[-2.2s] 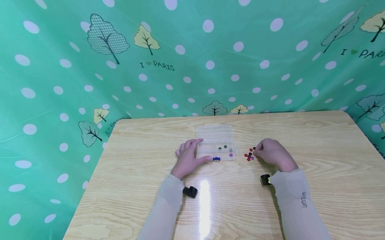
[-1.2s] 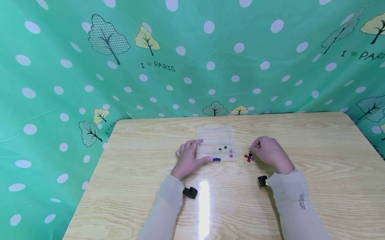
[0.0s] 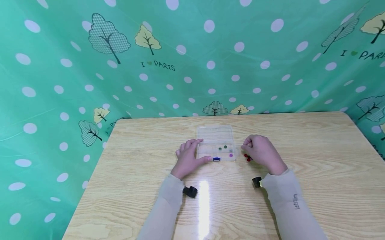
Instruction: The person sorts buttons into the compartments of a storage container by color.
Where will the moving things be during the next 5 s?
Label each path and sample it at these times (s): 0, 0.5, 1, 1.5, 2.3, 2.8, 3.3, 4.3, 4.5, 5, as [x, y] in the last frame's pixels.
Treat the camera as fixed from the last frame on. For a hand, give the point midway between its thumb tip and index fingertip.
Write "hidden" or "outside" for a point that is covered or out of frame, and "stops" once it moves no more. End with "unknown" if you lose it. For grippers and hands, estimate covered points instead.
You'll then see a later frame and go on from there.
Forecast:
purple button: [242, 147] [239, 147] [235, 148] [231, 150] [228, 152] stops
right hand: [243, 148] [240, 148] [235, 149] [232, 150] [228, 153] [227, 153] [228, 154] [228, 153] [230, 152] [231, 149]

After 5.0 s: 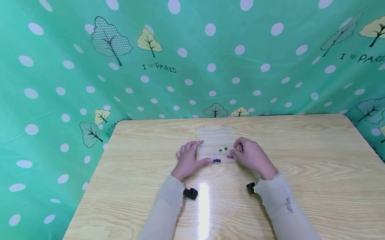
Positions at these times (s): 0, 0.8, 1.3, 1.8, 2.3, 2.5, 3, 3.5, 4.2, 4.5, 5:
right hand: [231, 150] [242, 148] [250, 150] [253, 155] [252, 158] [252, 160] stops

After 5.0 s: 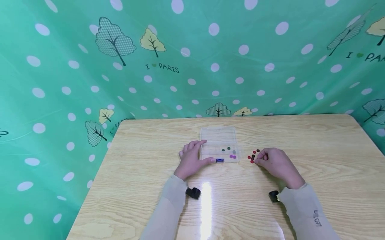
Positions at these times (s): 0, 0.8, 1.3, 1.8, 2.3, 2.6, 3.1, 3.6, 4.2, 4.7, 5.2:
purple button: [255, 159] [250, 158] [246, 157] [241, 156] [237, 156] [234, 155] [230, 156] [227, 157] stops
right hand: [256, 163] [251, 158] [247, 157] [242, 156] [237, 156] [233, 157] [230, 157] [227, 157] [226, 157] [228, 156] [230, 155]

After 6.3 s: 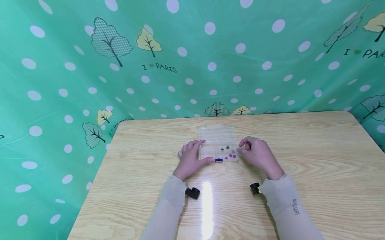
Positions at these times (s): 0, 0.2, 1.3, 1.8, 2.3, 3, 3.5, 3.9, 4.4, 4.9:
right hand: [238, 149] [239, 148] [247, 145] [250, 147] [252, 149] [251, 152] stops

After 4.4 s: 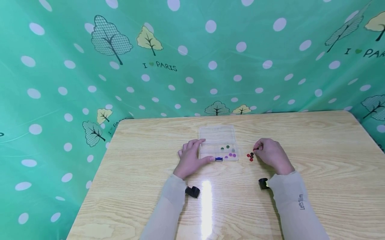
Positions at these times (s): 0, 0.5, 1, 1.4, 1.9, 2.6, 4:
red button: [254, 150] [254, 150] [253, 149] [252, 148] [250, 147] [241, 146] [220, 146]
right hand: [253, 152] [254, 153] [254, 150] [252, 150] [250, 148] [242, 147] [220, 148]

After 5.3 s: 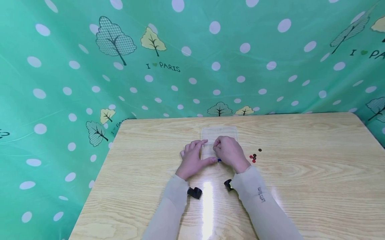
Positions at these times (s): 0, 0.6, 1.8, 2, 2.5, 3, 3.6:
right hand: [212, 149] [212, 148] [217, 148] [220, 149] [227, 150] [232, 151] [238, 151]

